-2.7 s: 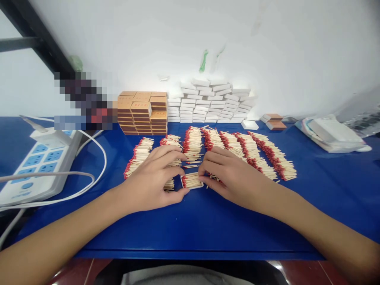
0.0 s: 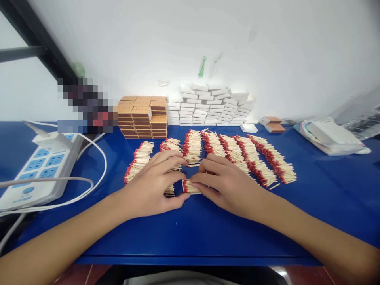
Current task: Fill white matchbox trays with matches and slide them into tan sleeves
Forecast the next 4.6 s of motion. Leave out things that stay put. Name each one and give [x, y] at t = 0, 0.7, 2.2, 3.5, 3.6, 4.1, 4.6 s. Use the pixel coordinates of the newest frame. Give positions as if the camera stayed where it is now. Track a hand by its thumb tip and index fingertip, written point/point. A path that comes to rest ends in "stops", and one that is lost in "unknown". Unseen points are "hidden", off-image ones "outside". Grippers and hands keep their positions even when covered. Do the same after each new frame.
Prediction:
white matchbox tray: [192, 186] [191, 184] [189, 183] [178, 155] [178, 153] [180, 154] [182, 157]
tan matchbox sleeve: [159, 104] [159, 104] [153, 101] [199, 151] stops
left hand: [188, 191]/[186, 183] [187, 194]/[186, 181] [186, 190]/[184, 181] [175, 161]/[170, 152] [175, 161]/[170, 152] [178, 166]/[174, 154] [178, 166]/[176, 153]
right hand: [195, 182]/[193, 185] [225, 145]/[220, 149] [149, 103]/[157, 114] [204, 145]/[209, 156] [204, 143]/[209, 154] [204, 143]/[206, 152] [205, 140]/[206, 152]

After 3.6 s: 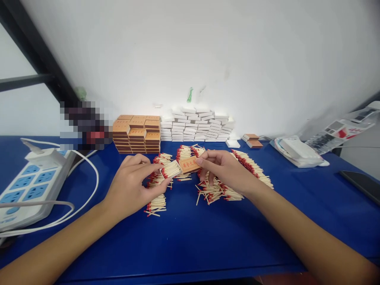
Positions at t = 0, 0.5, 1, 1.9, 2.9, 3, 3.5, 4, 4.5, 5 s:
white matchbox tray: [170, 169] [172, 171] [174, 173] [174, 175] [169, 187] [170, 189] [173, 194] hidden hidden hidden
tan matchbox sleeve: [189, 165] [189, 164] [190, 166] [189, 168] [176, 183] [175, 186] [177, 190] [182, 193] [225, 204] [224, 202]
left hand: [168, 177]/[163, 168] [170, 182]/[167, 170] [170, 182]/[168, 169] [170, 182]/[173, 168] [178, 201]/[179, 172] [179, 207]/[178, 172] [178, 205]/[179, 171] [181, 222]/[178, 172] [178, 199]/[177, 186] [177, 200]/[181, 195]
right hand: [193, 161]/[198, 169] [192, 161]/[195, 168] [193, 158]/[196, 168] [193, 159]/[193, 168] [182, 175]/[167, 173] [178, 183]/[166, 171] [166, 219]/[170, 183] [174, 206]/[176, 190] [223, 164]/[226, 165] [222, 209]/[221, 187]

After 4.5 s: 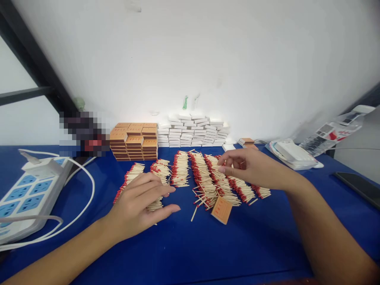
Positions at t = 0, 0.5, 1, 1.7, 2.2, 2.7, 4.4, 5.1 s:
tan matchbox sleeve: [221, 210] [221, 208] [244, 183] [249, 142] [249, 145] [246, 144] [243, 146] [240, 142]
left hand: [175, 206]/[174, 192] [175, 206]/[178, 202] [174, 205]/[178, 204] [171, 205]/[176, 205] [171, 203]/[175, 203] stops
right hand: [219, 169]/[222, 170] [220, 215]/[218, 193] [253, 175]/[235, 182] [247, 138]/[252, 133] [239, 148]/[248, 145] [235, 150]/[244, 147] [243, 148]/[238, 147] [242, 143]/[240, 145]

